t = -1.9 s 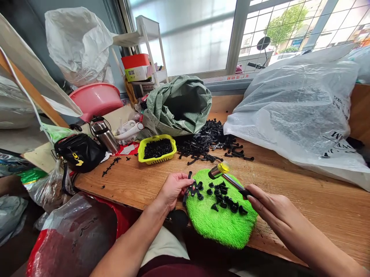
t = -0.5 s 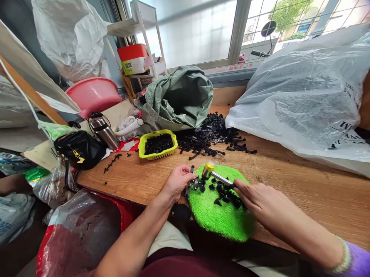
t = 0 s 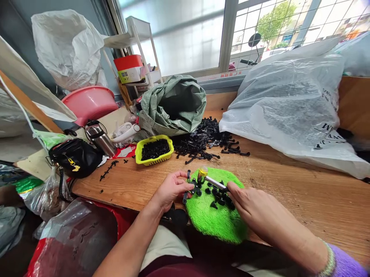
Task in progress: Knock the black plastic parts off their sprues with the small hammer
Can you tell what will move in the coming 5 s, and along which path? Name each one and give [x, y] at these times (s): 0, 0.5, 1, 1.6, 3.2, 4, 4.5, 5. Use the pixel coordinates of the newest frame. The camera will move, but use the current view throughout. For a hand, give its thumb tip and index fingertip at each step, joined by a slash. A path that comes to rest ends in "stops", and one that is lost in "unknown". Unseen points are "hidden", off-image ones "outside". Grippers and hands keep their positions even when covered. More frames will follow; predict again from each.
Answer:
small hammer with yellow and black head: [220, 185] [227, 187] [228, 189] [223, 193] [234, 186] hidden hidden [251, 185]
black plastic sprue with parts: [192, 185] [193, 182] [192, 182] [192, 181] [201, 190] [195, 170] [202, 168] [202, 169]
left hand: [199, 185]/[190, 179] [197, 181]/[189, 177] [197, 182]/[187, 177] [199, 182]/[186, 176] [199, 186]/[203, 186] [198, 176]/[196, 170] [207, 169]/[200, 170] [206, 171]/[199, 170]
right hand: [233, 192]/[231, 200] [239, 196]/[238, 204] [241, 199]/[235, 201] [240, 201]/[236, 207] [248, 197]/[245, 204] unknown

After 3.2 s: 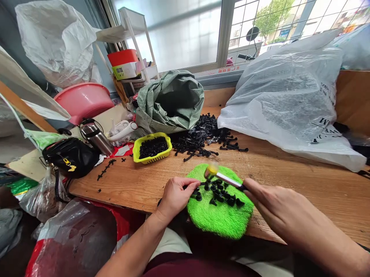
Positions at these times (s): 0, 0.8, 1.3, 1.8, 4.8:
small hammer with yellow and black head: [232, 182] hidden hidden [250, 181] [327, 205]
black plastic sprue with parts: [199, 187] [194, 168] [200, 166] [201, 166] [183, 183]
left hand: [198, 183]/[202, 183] [197, 173]/[194, 167] [205, 166]/[198, 167] [205, 168]/[197, 167] [183, 177]/[183, 177]

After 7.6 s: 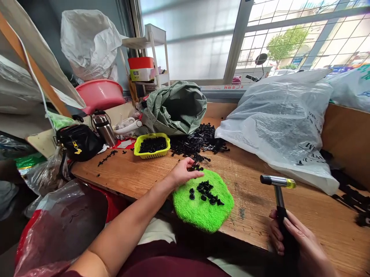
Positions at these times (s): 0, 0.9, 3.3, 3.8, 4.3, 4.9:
small hammer with yellow and black head: [281, 207] [282, 207] hidden hidden [225, 184] [214, 181]
black plastic sprue with parts: [195, 168] [203, 172] [192, 176] stops
left hand: [204, 174]/[197, 168] [205, 182]/[204, 174] [194, 173]/[190, 176] stops

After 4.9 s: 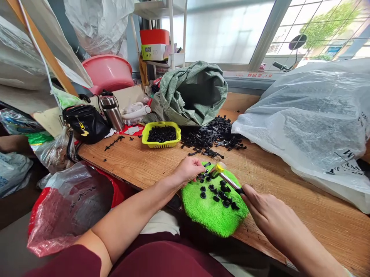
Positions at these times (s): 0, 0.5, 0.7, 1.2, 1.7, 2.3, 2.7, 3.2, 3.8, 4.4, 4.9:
small hammer with yellow and black head: [232, 184] [236, 187] [255, 188] [257, 196] [237, 195] [235, 196] [267, 195] [259, 209] [240, 192] [225, 195] [267, 199]
black plastic sprue with parts: [203, 174] [203, 174] [204, 171] [208, 176] [206, 175] [206, 177] [193, 171] [194, 193] [196, 190] [195, 190] [192, 167]
left hand: [204, 171]/[201, 171] [204, 169]/[200, 170] [208, 173]/[202, 169] [212, 178]/[207, 174] [210, 176]/[203, 170] [212, 177]/[202, 170] [199, 165]/[196, 165] [197, 187]/[200, 185] [195, 185]/[198, 185] [195, 185]/[197, 186] [193, 174]/[195, 170]
right hand: [244, 195]/[249, 206] [245, 197]/[246, 206] [263, 203]/[260, 210] [267, 212]/[259, 213] [254, 208]/[249, 212] [250, 210]/[244, 211] [274, 215]/[267, 217] [274, 229]/[260, 221] [252, 212]/[244, 215] [241, 207]/[240, 216] [273, 220]/[259, 216]

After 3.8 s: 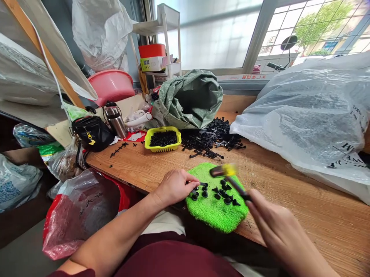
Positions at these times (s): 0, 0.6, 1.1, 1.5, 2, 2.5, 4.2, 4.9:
small hammer with yellow and black head: [238, 188] [225, 191] [265, 193] [265, 199] [266, 206] [231, 201] hidden [318, 220]
black plastic sprue with parts: [198, 189] [197, 189] [192, 167] [199, 168] [199, 174] [200, 174] [193, 154] [187, 164]
left hand: [197, 184]/[200, 184] [196, 185]/[199, 186] [194, 174]/[196, 170] [208, 177]/[202, 172] [208, 178]/[201, 174] [210, 179]/[200, 173] [186, 156]/[188, 158] [190, 156]/[189, 160]
right hand: [249, 205]/[244, 209] [240, 202]/[241, 211] [271, 212]/[259, 210] unknown

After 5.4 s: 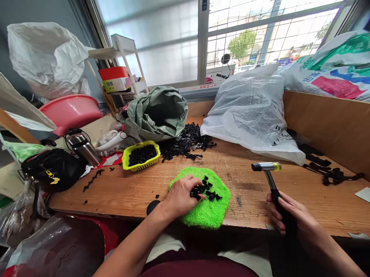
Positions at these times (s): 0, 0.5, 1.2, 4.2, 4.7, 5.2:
small hammer with yellow and black head: [273, 188] [274, 188] [275, 189] hidden hidden [217, 172]
black plastic sprue with parts: [196, 191] [183, 184] [179, 185] [177, 181] stops
left hand: [205, 197]/[204, 190] [189, 188]/[191, 185] [185, 188]/[188, 189] [179, 180]/[176, 182] stops

